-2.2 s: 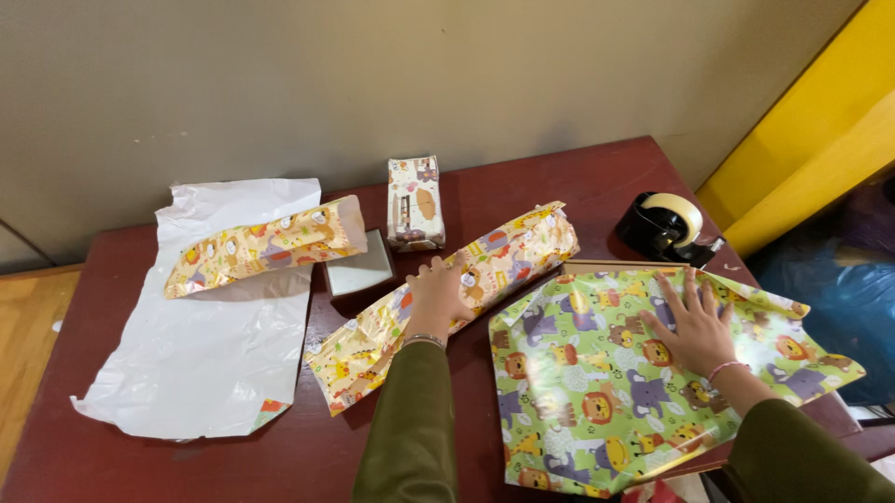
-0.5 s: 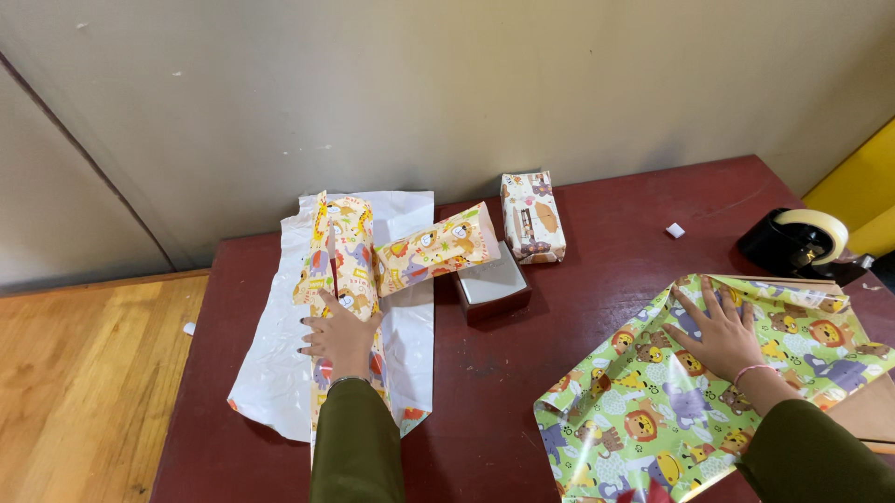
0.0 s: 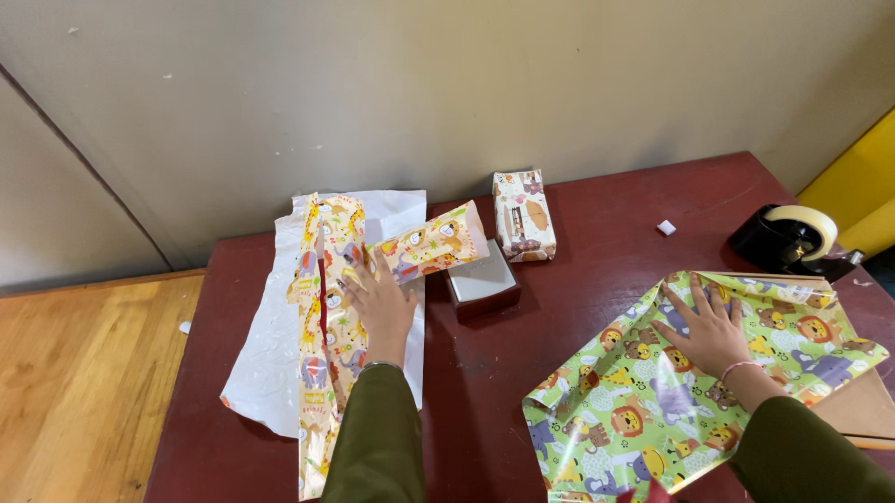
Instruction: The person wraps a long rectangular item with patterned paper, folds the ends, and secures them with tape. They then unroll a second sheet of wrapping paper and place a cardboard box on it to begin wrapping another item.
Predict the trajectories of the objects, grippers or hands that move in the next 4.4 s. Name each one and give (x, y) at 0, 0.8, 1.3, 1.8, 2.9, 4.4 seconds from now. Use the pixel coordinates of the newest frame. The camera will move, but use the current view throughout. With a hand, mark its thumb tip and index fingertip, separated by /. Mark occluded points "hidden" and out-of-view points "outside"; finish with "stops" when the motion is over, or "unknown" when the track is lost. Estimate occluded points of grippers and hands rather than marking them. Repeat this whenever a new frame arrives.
green animal-print wrapping paper: (674, 384) (718, 392) (612, 398) (601, 404) (579, 370) (579, 370)
black tape dispenser: (789, 240) (789, 240) (789, 240) (794, 252) (629, 201) (541, 200)
flat brown cardboard box: (846, 398) (846, 398) (846, 398) (846, 398) (846, 398) (788, 363)
left hand: (412, 291)/(374, 250) (621, 343)/(630, 310) (514, 357)/(497, 340) (511, 366)/(487, 346) (533, 293)/(509, 276) (541, 281)/(535, 246)
right hand: (656, 327)/(666, 287) (739, 328)/(733, 291) (839, 293)/(874, 252) (823, 277)/(855, 276) (662, 222)/(673, 209) (780, 332)/(853, 320)

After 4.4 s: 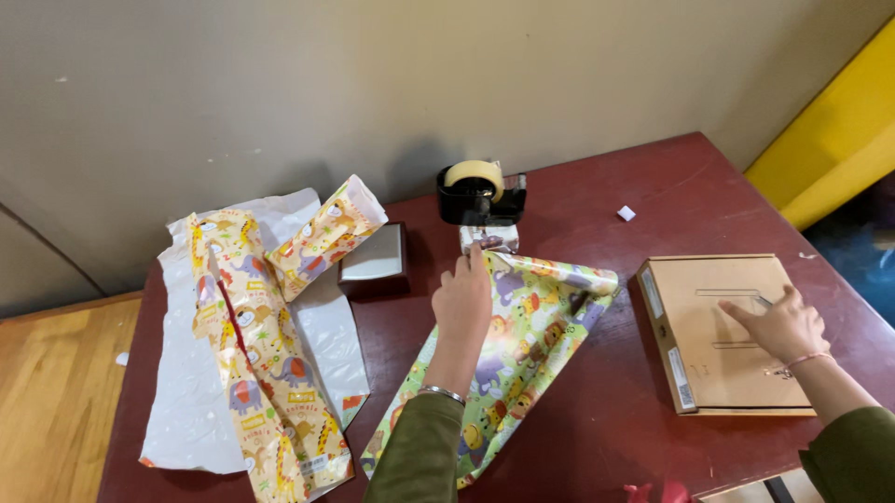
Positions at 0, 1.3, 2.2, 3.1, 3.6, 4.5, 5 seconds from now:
green animal-print wrapping paper: (496, 356) (496, 356) (517, 366) (566, 368) (642, 343) (855, 287) (853, 241)
flat brown cardboard box: (727, 333) (542, 198) (360, 228) (382, 233) stops
left hand: (480, 276)/(471, 241) (538, 294)/(496, 272) (331, 269)/(311, 267) (488, 351)/(494, 320) (563, 324)/(551, 291) (777, 292)/(767, 296) (810, 273)/(782, 267)
right hand: (718, 303)/(784, 286) (688, 261)/(656, 246) (591, 368)/(606, 366) (633, 327)/(634, 277) (702, 275)/(737, 248) (774, 229)/(747, 243) (773, 224)/(758, 233)

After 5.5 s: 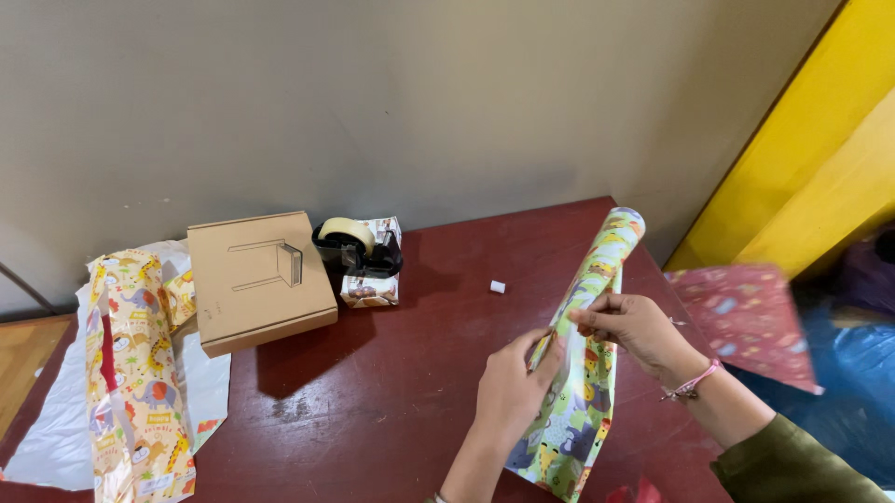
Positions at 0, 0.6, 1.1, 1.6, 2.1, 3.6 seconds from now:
green animal-print wrapping paper: (580, 352) (541, 362) (555, 370) (537, 383) (544, 381) (498, 386)
left hand: (569, 345)/(549, 329) (475, 317)/(480, 317) (330, 373)/(334, 375) (395, 404)/(383, 371) (447, 405)/(432, 374) (505, 419)/(492, 377)
right hand: (578, 316)/(582, 323) (620, 334)/(623, 336) (770, 327)/(782, 321) (713, 348)/(711, 369) (749, 349)/(761, 338) (607, 399)/(639, 412)

